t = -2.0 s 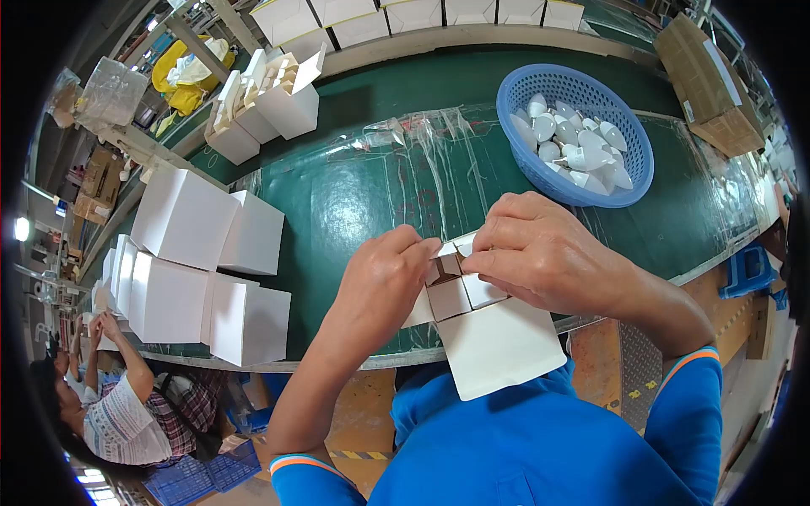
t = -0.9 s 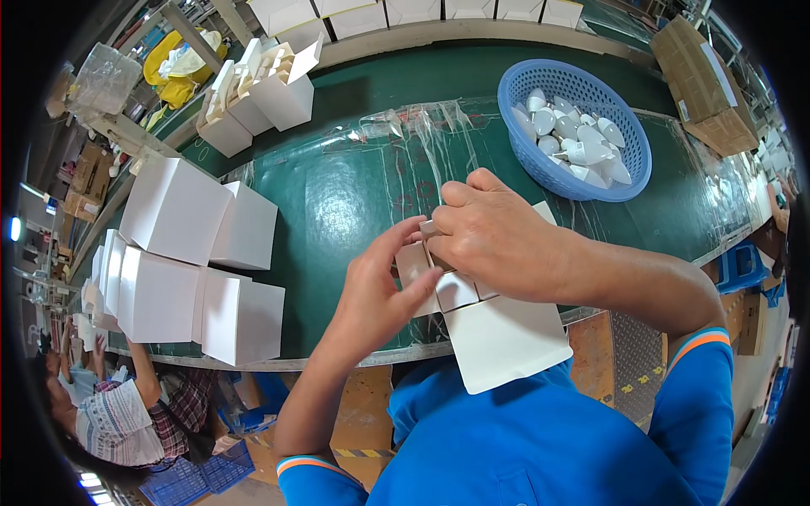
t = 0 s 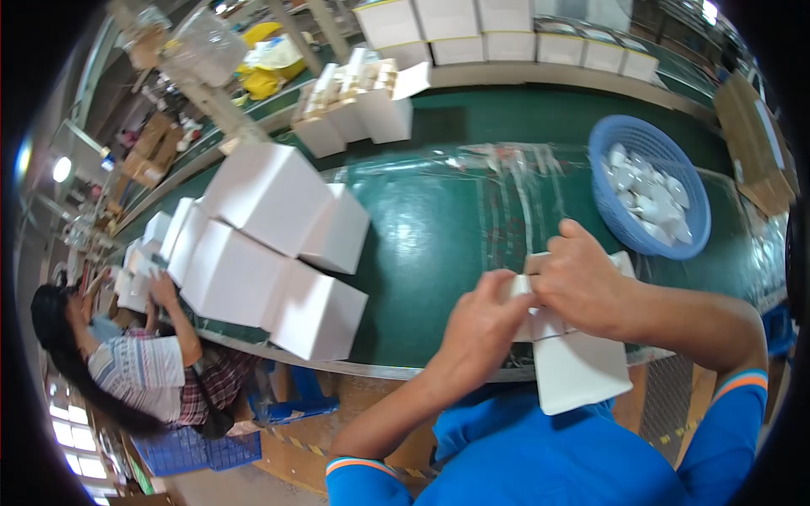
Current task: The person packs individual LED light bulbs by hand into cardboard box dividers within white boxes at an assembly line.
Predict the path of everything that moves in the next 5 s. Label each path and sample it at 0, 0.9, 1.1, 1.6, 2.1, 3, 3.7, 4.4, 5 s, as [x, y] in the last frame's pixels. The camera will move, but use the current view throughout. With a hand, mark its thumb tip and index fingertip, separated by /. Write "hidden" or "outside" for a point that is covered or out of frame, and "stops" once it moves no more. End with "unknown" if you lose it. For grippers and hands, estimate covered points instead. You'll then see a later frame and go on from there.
white carton with six inner boxes: [567, 331] [562, 325] [569, 322] [580, 318] [574, 315] [577, 310] [579, 313] [576, 315] [582, 308]
left hand: [519, 313]/[536, 293] [527, 322]/[523, 303] [526, 321]/[523, 304] [560, 342]/[562, 314] [592, 347]/[597, 302] [563, 332]/[573, 301] [561, 324]/[575, 291] [573, 333]/[571, 320] [590, 321]/[594, 302]
right hand: [549, 293]/[555, 294] [544, 296]/[545, 289] [569, 290]/[564, 275] [686, 217]/[690, 193] [626, 338]/[629, 323] [608, 330]/[610, 303] [605, 312]/[606, 289] [610, 328]/[609, 313] [623, 318]/[625, 306]

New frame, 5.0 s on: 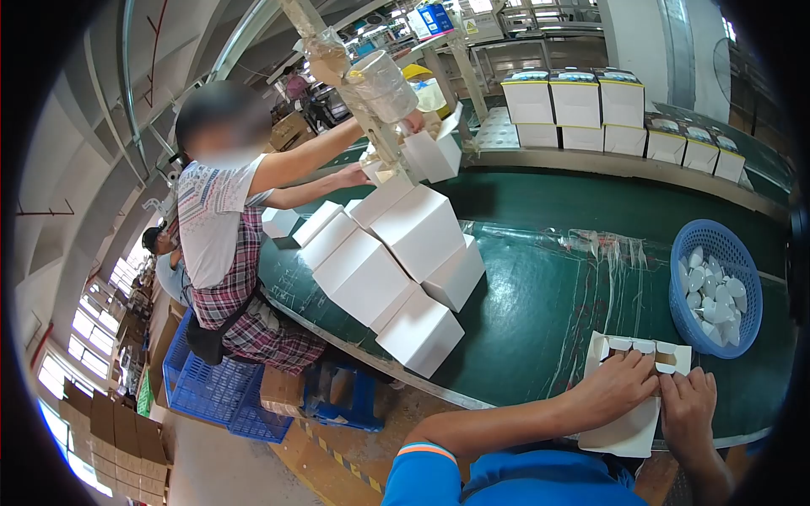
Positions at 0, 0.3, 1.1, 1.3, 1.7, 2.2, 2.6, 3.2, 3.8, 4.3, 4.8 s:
left hand: [635, 394]/[643, 379] [633, 391]/[637, 378] [623, 384]/[623, 373] [622, 384]/[622, 375] [621, 396]/[646, 377] [615, 388]/[643, 367] [605, 393]/[630, 370] [604, 419]/[598, 361] [613, 407]/[606, 343] [610, 410]/[597, 353] [608, 406]/[600, 350]
right hand: [662, 396]/[666, 386] [658, 389]/[660, 385] [658, 390]/[660, 385] [657, 387]/[660, 385] [657, 388]/[659, 388] [664, 392]/[668, 389] [722, 345]/[729, 321] [637, 385]/[639, 375] [638, 394]/[631, 382] [621, 395]/[620, 382] [621, 395]/[621, 389]

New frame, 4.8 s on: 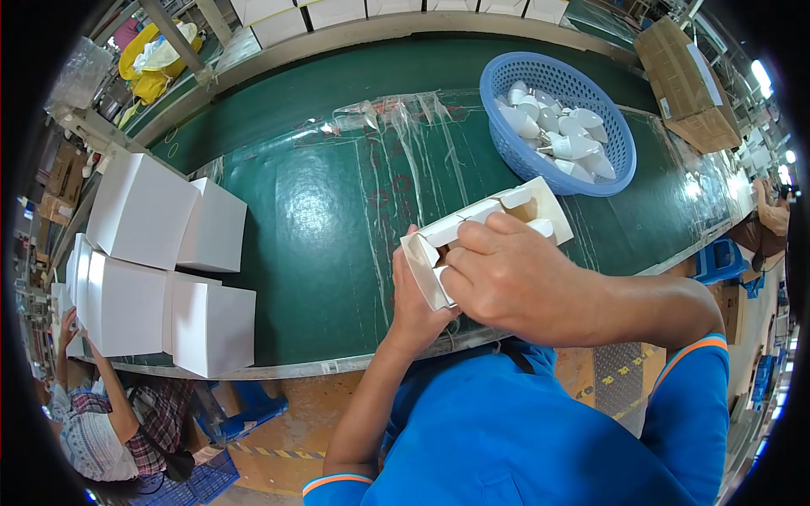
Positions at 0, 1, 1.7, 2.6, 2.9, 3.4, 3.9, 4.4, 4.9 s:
white carton with six inner boxes: [481, 245] [481, 244] [497, 264] [512, 271] [496, 260] [498, 263] [494, 268] [502, 265] [510, 260]
left hand: [471, 299]/[425, 236] [468, 295]/[437, 245] [464, 342]/[428, 315] [471, 297]/[499, 273] [455, 291]/[486, 259] [465, 276]/[486, 237] [453, 260]/[479, 205] [462, 256]/[476, 239] [476, 262]/[490, 247]
right hand: [479, 296]/[474, 289] [475, 296]/[475, 284] [553, 313]/[542, 303] [539, 284]/[531, 268] [526, 269]/[522, 257] [516, 264]/[509, 251] [509, 259]/[509, 256] [508, 263]/[511, 262] [512, 253]/[515, 250]

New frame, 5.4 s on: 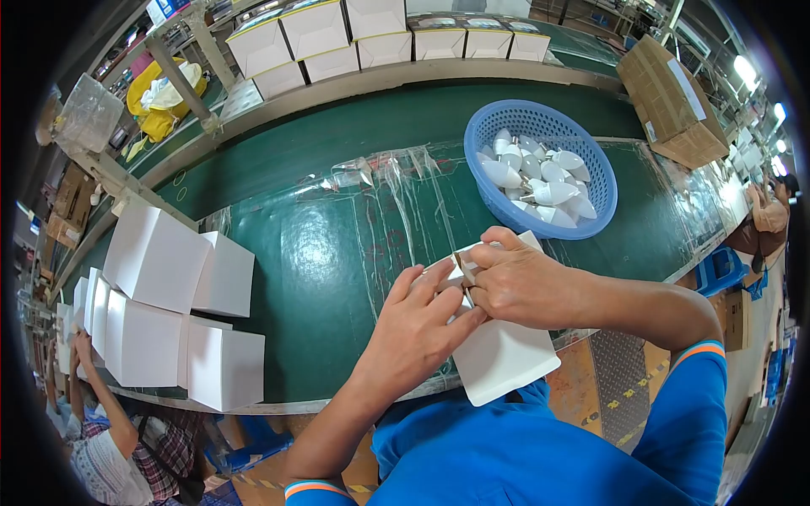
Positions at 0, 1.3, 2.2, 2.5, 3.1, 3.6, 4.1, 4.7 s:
white carton with six inner boxes: [483, 310] [497, 311] [494, 297] [498, 301] [497, 293] [495, 292] [501, 283] [468, 283]
left hand: [460, 325]/[477, 308] [451, 287]/[456, 270] [471, 343]/[409, 260] [476, 330]/[425, 260] [481, 323]/[424, 262] [475, 320]/[423, 261] [479, 324]/[430, 263] [465, 316]/[428, 256]
right hand: [486, 305]/[484, 299] [478, 332]/[478, 324] [475, 323]/[472, 316] [474, 317]/[469, 316] [480, 313]/[468, 316] [481, 319]/[475, 316] [570, 155]/[566, 121] [545, 309]/[542, 296]

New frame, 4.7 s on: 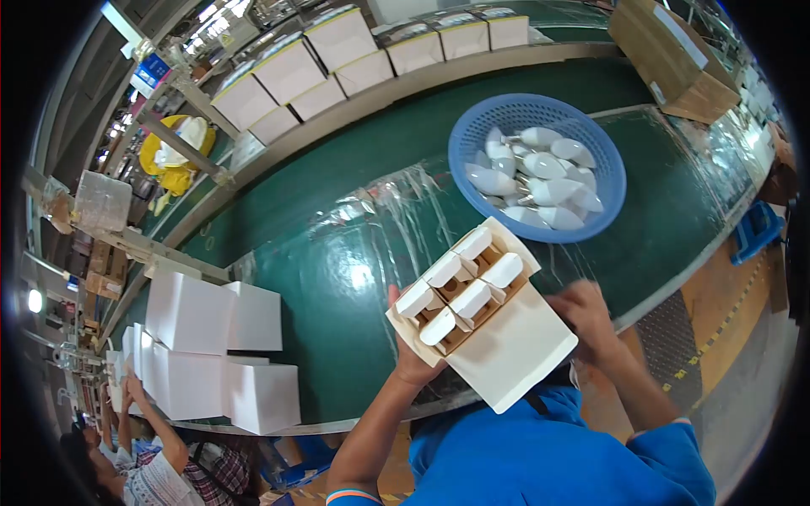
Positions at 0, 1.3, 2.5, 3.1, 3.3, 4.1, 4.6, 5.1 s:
white carton with six inner boxes: [471, 301] [228, 218] stops
white carton with six inner boxes: [262, 396] [262, 396] [430, 325] [438, 322] [441, 322] [457, 332] [449, 333] [450, 335]
left hand: [475, 332]/[427, 280] [341, 235]/[315, 213] [441, 369]/[348, 330] [457, 360]/[384, 317] [458, 362]/[387, 318] [439, 384]/[371, 341] [449, 395]/[459, 376] [397, 386]/[383, 362]
right hand: [555, 317]/[548, 305] [548, 326]/[537, 322] [457, 355]/[439, 341] [444, 350]/[427, 333] [437, 349]/[412, 328] [438, 403]/[415, 403] [476, 366]/[454, 351] [507, 353]/[509, 337]

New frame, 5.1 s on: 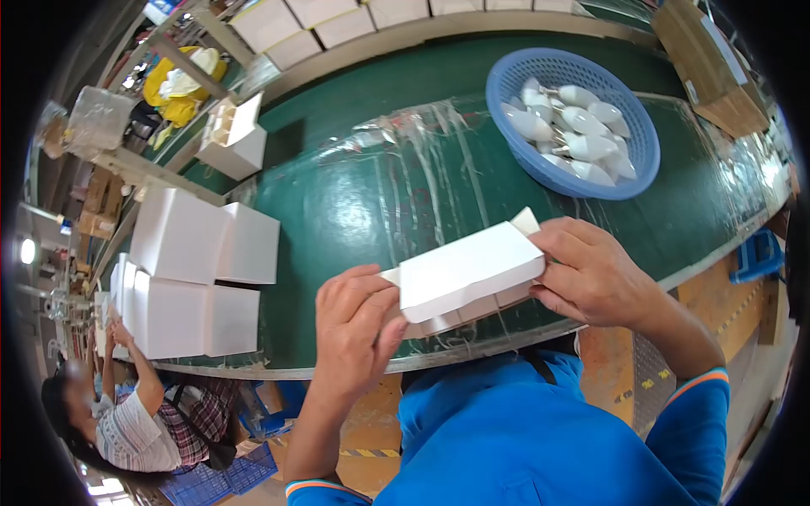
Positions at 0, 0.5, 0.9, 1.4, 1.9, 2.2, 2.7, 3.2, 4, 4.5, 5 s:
white carton with six inner boxes: [468, 278] [460, 283] [421, 284] [409, 285] [449, 272] [442, 240] [450, 291] [457, 279] stops
left hand: [409, 328]/[397, 297] [431, 294]/[365, 246] [419, 212]/[405, 153] [412, 335]/[391, 316] [446, 318]/[363, 219] [412, 267]/[374, 207] [443, 359]/[372, 245] [467, 328]/[384, 247] [470, 319]/[393, 251] [465, 314]/[392, 248] [465, 315]/[394, 249]
right hand: [537, 303]/[544, 284] [534, 236]/[504, 220] [450, 211]/[420, 199] [508, 290]/[499, 287] [519, 254]/[499, 239] [483, 218]/[469, 193] [490, 300]/[475, 265] [503, 251]/[498, 241] [497, 248]/[499, 244] [503, 251]/[505, 246] [496, 251]/[497, 244]

